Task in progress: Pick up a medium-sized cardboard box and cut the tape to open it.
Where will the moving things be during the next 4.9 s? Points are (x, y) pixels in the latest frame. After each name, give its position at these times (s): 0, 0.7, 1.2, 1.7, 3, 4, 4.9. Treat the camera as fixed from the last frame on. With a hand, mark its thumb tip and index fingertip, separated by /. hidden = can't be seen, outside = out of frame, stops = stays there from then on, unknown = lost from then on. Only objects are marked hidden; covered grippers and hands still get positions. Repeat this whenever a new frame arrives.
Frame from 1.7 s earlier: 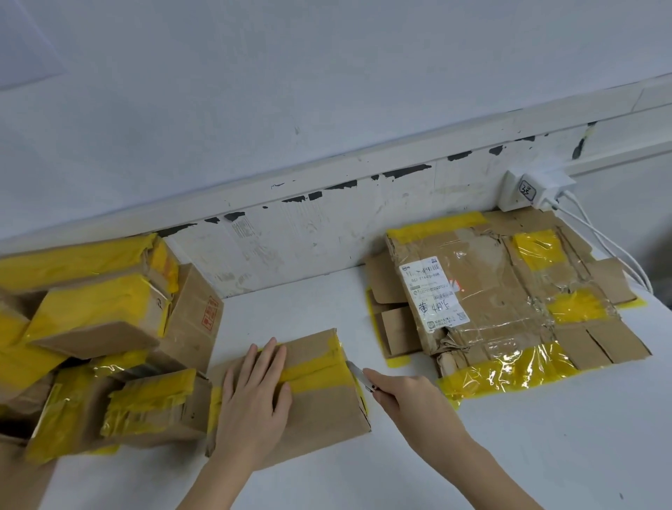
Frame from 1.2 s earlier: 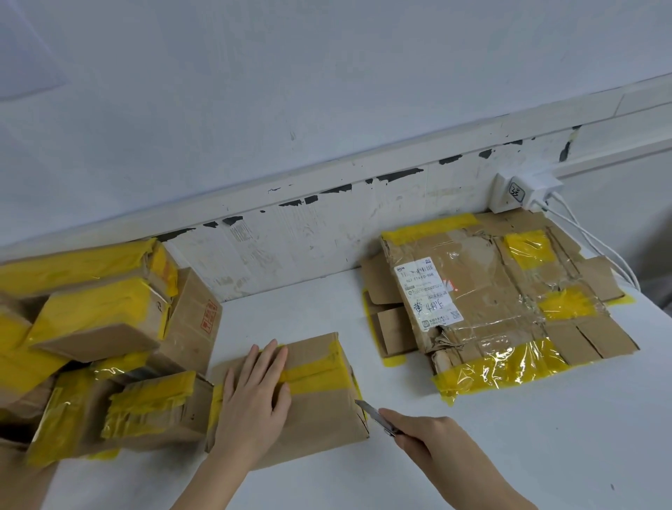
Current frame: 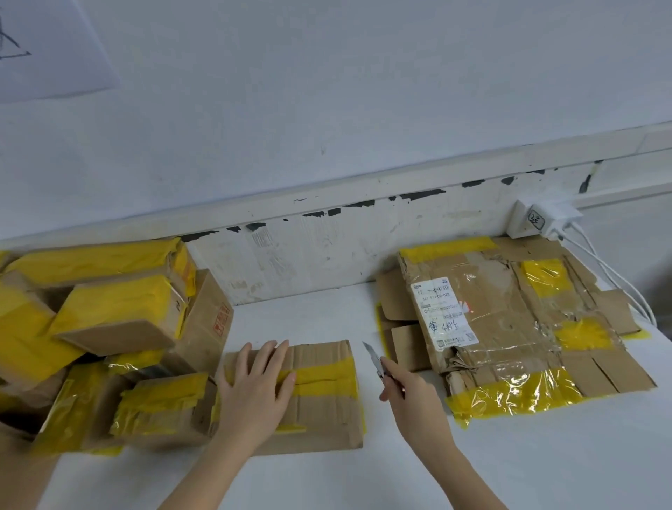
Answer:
medium cardboard box with yellow tape: (299, 397) (298, 399) (299, 400) (311, 396) (293, 401) (291, 353) (303, 434)
utility knife: (380, 368) (367, 392) (394, 419) (394, 407) (382, 451) (382, 451) (394, 407)
left hand: (294, 369)/(286, 335) (291, 371)/(280, 338) (293, 369)/(280, 334) (314, 396)/(260, 369) (247, 394)/(244, 387) (257, 414)/(228, 361) (261, 429)/(233, 400)
right hand: (387, 374)/(375, 361) (377, 394)/(365, 379) (402, 427)/(378, 412) (422, 429)/(410, 382) (298, 458)/(325, 388) (333, 384)/(333, 362) (409, 416)/(413, 392)

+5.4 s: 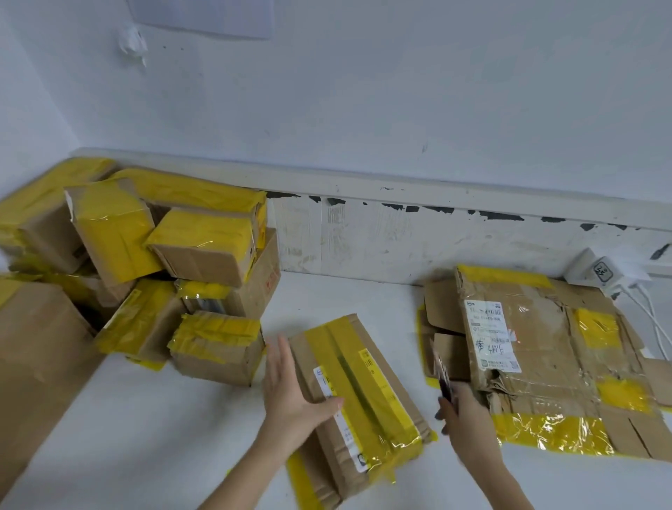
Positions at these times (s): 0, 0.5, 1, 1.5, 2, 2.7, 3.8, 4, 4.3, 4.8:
medium cardboard box with yellow tape: (355, 405) (341, 392) (345, 397) (353, 408) (339, 390) (335, 406) (333, 418) (332, 417) (330, 412) (336, 396)
utility knife: (445, 385) (333, 335) (357, 395) (390, 436) (492, 410) (414, 380) (393, 426) (381, 383) (343, 349) (456, 381)
left hand: (345, 390)/(279, 330) (354, 391)/(297, 324) (356, 394)/(299, 324) (379, 366)/(388, 336) (336, 345)/(324, 320) (335, 354)/(313, 338) (331, 356)/(306, 337) (310, 386)/(303, 331) (328, 445)/(311, 383) (345, 364)/(337, 324)
right hand: (443, 398)/(443, 394) (368, 352)/(348, 316) (390, 401)/(365, 368) (437, 453)/(402, 461) (498, 424)/(477, 378) (421, 384)/(411, 378) (364, 429)/(364, 434) (367, 387)/(365, 387) (347, 346)/(350, 339) (458, 394)/(456, 372)

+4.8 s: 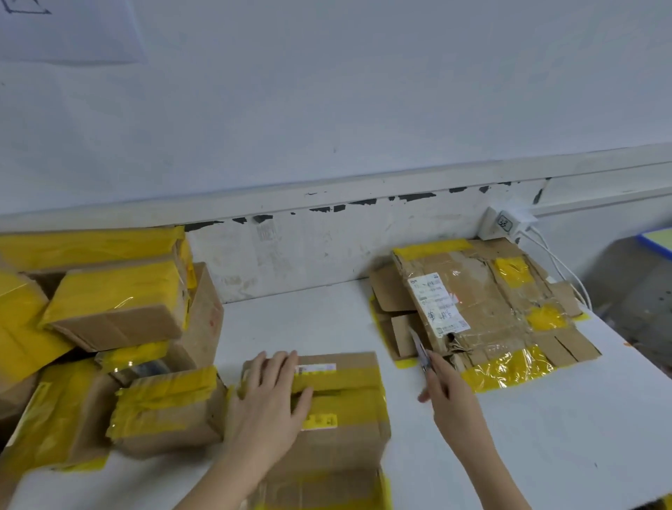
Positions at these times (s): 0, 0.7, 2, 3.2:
utility knife: (423, 358) (392, 382) (412, 397) (424, 426)
left hand: (318, 379)/(298, 341) (304, 379)/(285, 344) (319, 392)/(277, 353) (290, 394)/(286, 387)
right hand: (427, 368)/(419, 348) (399, 385)/(388, 371) (432, 495)/(422, 437) (296, 442)/(333, 397)

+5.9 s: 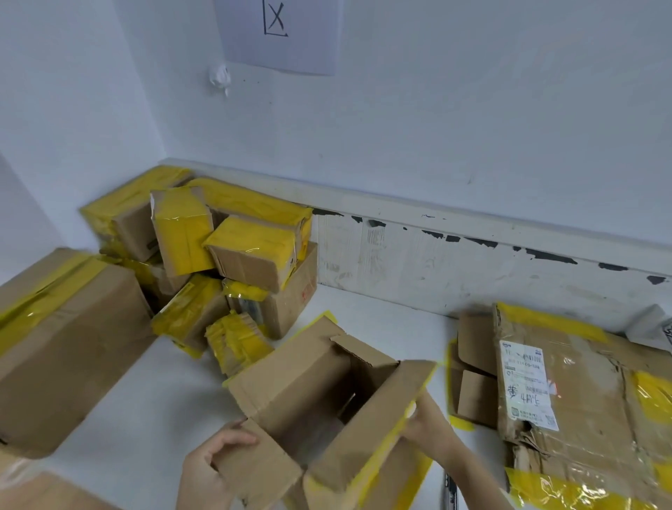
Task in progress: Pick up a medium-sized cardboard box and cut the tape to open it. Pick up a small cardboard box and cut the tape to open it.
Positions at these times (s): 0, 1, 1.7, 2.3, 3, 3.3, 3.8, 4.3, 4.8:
medium cardboard box with yellow tape: (331, 410) (357, 374) (539, 416) (546, 411) (565, 386) (575, 389) (600, 395) stops
small cardboard box with yellow tape: (239, 343) (239, 343) (239, 343) (239, 343) (239, 343) (239, 343) (242, 353) (295, 395) (360, 441)
left hand: (257, 437)/(254, 425) (295, 395)/(275, 366) (499, 403)/(477, 378) (531, 377)/(515, 346) (541, 443)/(495, 387) unknown
right hand: (382, 419)/(386, 389) (414, 373)/(419, 366) (668, 442)/outside (656, 406)/(661, 394) unknown

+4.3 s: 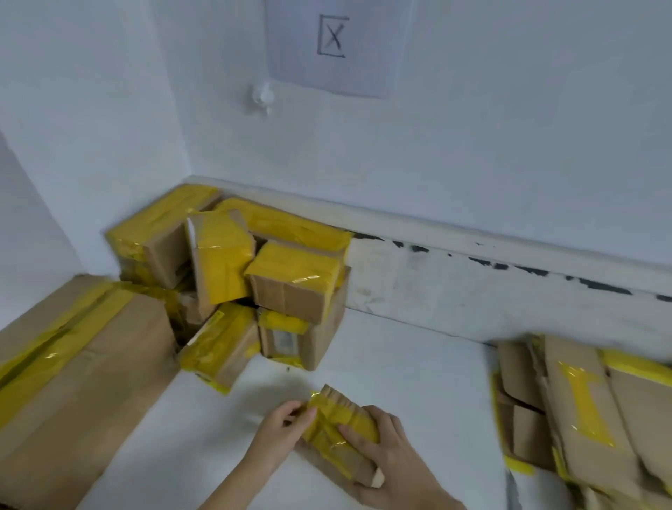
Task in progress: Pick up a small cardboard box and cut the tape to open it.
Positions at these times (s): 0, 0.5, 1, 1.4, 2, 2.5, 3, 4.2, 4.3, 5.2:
utility knife: (512, 491) outside outside (434, 459) (426, 470) (455, 499) outside outside outside outside
small cardboard box with yellow tape: (339, 436) (410, 487) (418, 489) (412, 496) (406, 495) (417, 493) (423, 497) (407, 500) stops
left hand: (314, 407)/(317, 410) (392, 447)/(379, 451) (383, 448)/(379, 459) (389, 449)/(382, 461) (390, 449)/(385, 458) (387, 449)/(388, 456) (383, 451)/(382, 454) (421, 458)/(411, 452) (420, 458)/(408, 451) (421, 462)/(414, 464)
right hand: (344, 496)/(330, 411) (512, 491)/(526, 478) outside (458, 475)/(422, 423) (453, 477)/(427, 455) (475, 500)/(453, 484) outside/(479, 505) outside outside outside

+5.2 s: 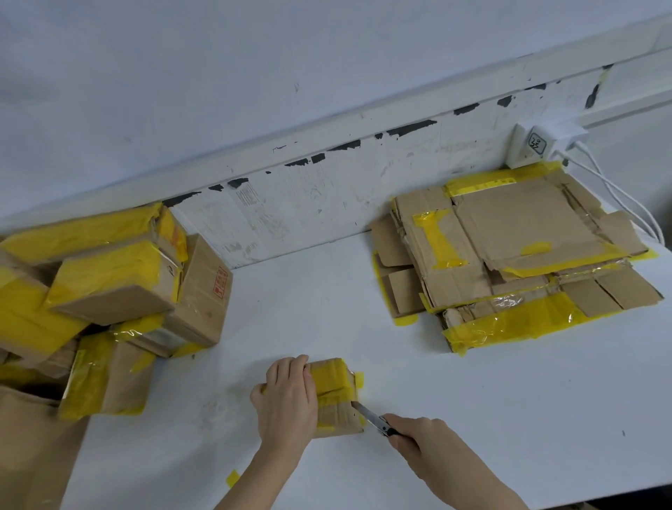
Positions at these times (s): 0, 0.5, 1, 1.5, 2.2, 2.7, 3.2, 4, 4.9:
utility knife: (380, 424) (378, 407) (358, 342) (376, 390) (396, 429) (387, 398) (301, 382) (255, 390) (336, 416)
small cardboard box with yellow tape: (329, 397) (335, 419) (325, 417) (338, 414) (337, 412) (301, 427) (297, 403) (281, 426) (296, 414)
left hand: (305, 372)/(311, 373) (309, 389)/(282, 348) (305, 412)/(286, 402) (306, 399)/(309, 373) (305, 401)/(308, 379) (261, 431)/(271, 409) (255, 411)/(293, 404) (251, 423)/(242, 414) (248, 418)/(246, 420)
right hand: (390, 428)/(391, 443) (357, 423)/(359, 382) (358, 338)/(344, 328) (386, 387)/(386, 404) (408, 425)/(410, 445) (375, 391)/(365, 385) (283, 411)/(291, 365) (264, 385)/(252, 378) (364, 417)/(355, 416)

